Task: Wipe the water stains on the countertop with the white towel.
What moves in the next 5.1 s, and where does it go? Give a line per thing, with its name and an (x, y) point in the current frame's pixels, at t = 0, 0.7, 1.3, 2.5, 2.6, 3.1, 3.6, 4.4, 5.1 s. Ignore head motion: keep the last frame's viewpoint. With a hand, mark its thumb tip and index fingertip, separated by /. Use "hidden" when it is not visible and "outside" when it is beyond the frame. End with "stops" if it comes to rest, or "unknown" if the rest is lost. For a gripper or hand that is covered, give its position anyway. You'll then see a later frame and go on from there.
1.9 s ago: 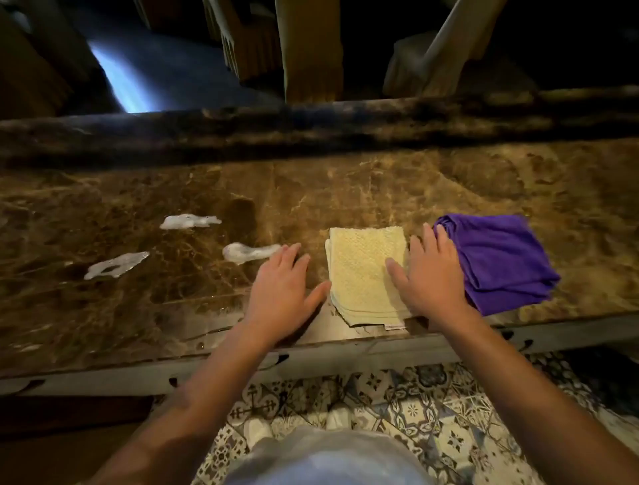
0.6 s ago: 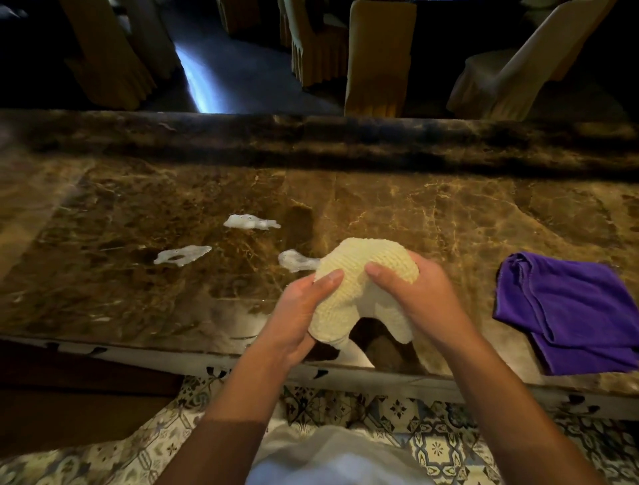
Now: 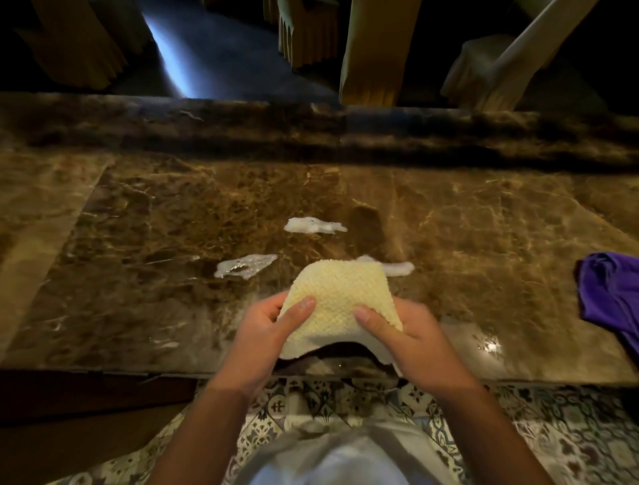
pale yellow-white towel: (339, 305) (456, 243) (410, 231) (369, 210) (361, 201) (359, 293) (357, 279) (335, 230) (338, 215)
left hand: (312, 300)/(324, 295) (232, 200)/(231, 189) (239, 194)/(225, 175) (237, 196)/(223, 177) (237, 196)/(223, 176) (237, 199)/(224, 179) (195, 218)/(189, 196) stops
right hand: (359, 310)/(342, 303) (418, 257)/(423, 239) (382, 228)/(398, 208) (344, 212)/(352, 192) (338, 203)/(344, 184) (332, 299)/(339, 271) (320, 293)/(338, 262) (311, 242)/(317, 219) (310, 224)/(323, 202)

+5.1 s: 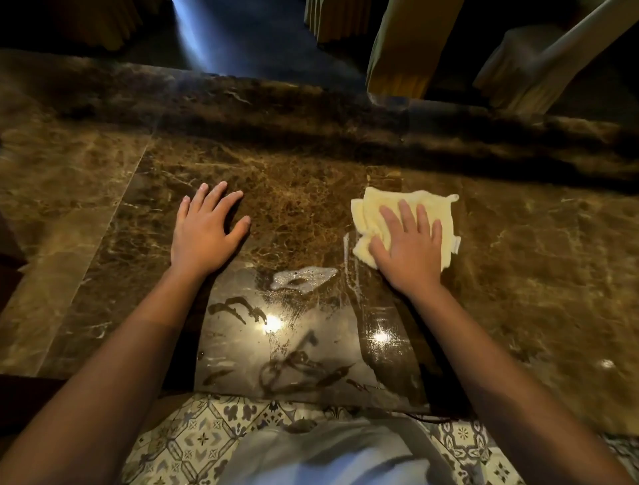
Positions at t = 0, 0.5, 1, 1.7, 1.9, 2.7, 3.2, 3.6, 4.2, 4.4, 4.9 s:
pale yellow-white towel: (404, 228) (389, 240) (423, 348) (413, 324) (406, 329) (382, 244) (364, 214) (344, 350) (357, 247) (357, 204) (330, 296)
left hand: (244, 217)/(236, 192) (245, 217)/(236, 192) (233, 255)/(218, 227) (240, 241)/(231, 209) (237, 240)/(232, 213) (221, 219)/(208, 191) stops
right hand: (374, 236)/(386, 211) (366, 251)/(368, 224) (394, 368)/(394, 328) (376, 330)/(393, 297) (372, 328)/(391, 299) (344, 237)/(369, 219) (336, 215)/(347, 195) (310, 351)/(329, 316) (321, 245)/(345, 223) (323, 203)/(341, 185) (297, 306)/(311, 276)

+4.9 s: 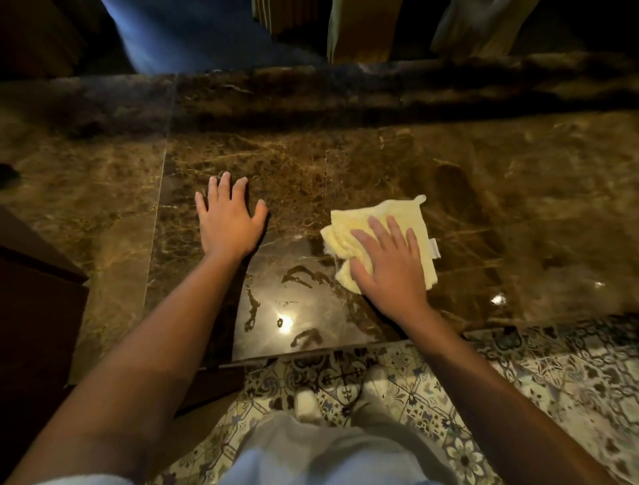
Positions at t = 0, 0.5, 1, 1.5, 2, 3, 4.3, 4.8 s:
pale yellow-white towel: (380, 246) (408, 279) (366, 159) (336, 238) (376, 314) (338, 199) (282, 285) (334, 281)
left hand: (260, 200)/(241, 178) (259, 214)/(242, 189) (261, 212)/(244, 192) (260, 212)/(243, 191) (260, 219)/(243, 194) (224, 232)/(207, 208) (202, 264)/(193, 240) (199, 263)/(191, 240)
right hand: (355, 260)/(356, 235) (377, 288)/(384, 256) (351, 175)/(350, 171) (335, 264)/(326, 257) (339, 338)/(344, 297) (310, 200)/(313, 182) (242, 290)/(272, 254) (316, 307)/(334, 268)

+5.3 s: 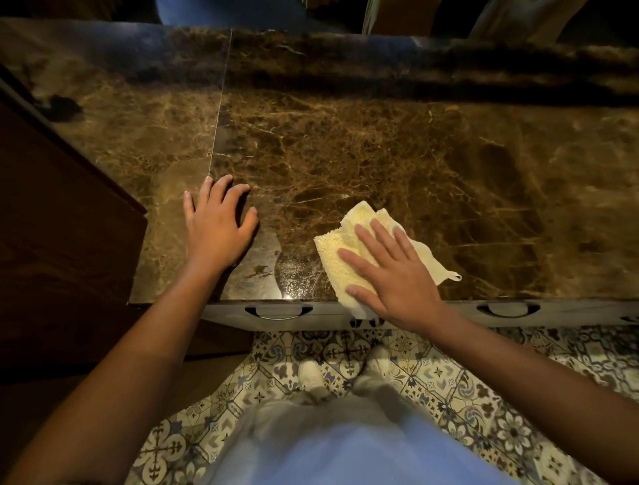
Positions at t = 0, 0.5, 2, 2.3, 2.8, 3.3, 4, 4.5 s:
pale yellow-white towel: (374, 259) (311, 261) (452, 187) (405, 134) (358, 234) (473, 182) (328, 127) (347, 277)
left hand: (251, 209)/(243, 188) (238, 217)/(234, 192) (261, 179)/(243, 157) (263, 177)/(245, 155) (262, 178)/(244, 156) (262, 185)/(245, 162) (263, 182)/(247, 161) (261, 186)/(247, 167)
right hand: (347, 284)/(343, 246) (293, 282)/(298, 236) (427, 186)/(451, 169) (381, 130)/(395, 113) (353, 252)/(341, 229) (473, 180)/(473, 170) (339, 132)/(324, 121) (371, 281)/(347, 276)

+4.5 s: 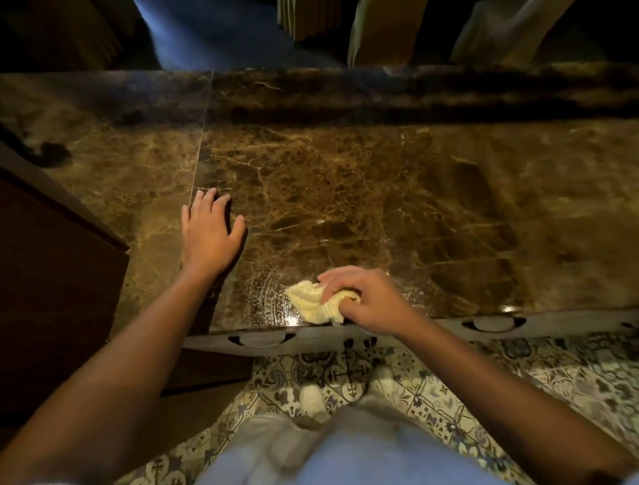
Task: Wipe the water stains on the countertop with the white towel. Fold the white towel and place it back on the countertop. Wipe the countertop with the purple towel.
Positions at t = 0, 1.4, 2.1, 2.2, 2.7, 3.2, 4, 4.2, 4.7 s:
pale yellow-white towel: (321, 303) outside outside outside outside outside (634, 231) stops
left hand: (239, 217)/(226, 199) outside outside outside outside (618, 206)/(611, 212) outside/(605, 194) outside outside
right hand: (345, 305)/(321, 302) outside outside outside outside outside outside outside outside

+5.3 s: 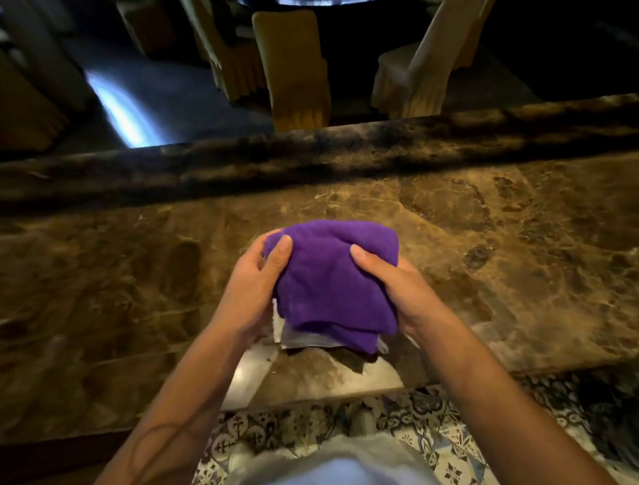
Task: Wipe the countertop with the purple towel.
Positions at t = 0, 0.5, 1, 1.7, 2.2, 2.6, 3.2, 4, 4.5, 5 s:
purple towel: (334, 282) (76, 342) outside (40, 328) (139, 281) (1, 381) (148, 341) (55, 351) (98, 227) outside
left hand: (295, 236)/(300, 236) (47, 297)/(67, 294) outside outside outside outside outside outside outside outside
right hand: (353, 253)/(344, 244) (87, 324)/(90, 311) (3, 323)/(8, 288) outside/(9, 311) (112, 283)/(142, 254) outside (121, 347)/(149, 308) (28, 380)/(29, 341) (73, 232)/(97, 208) outside

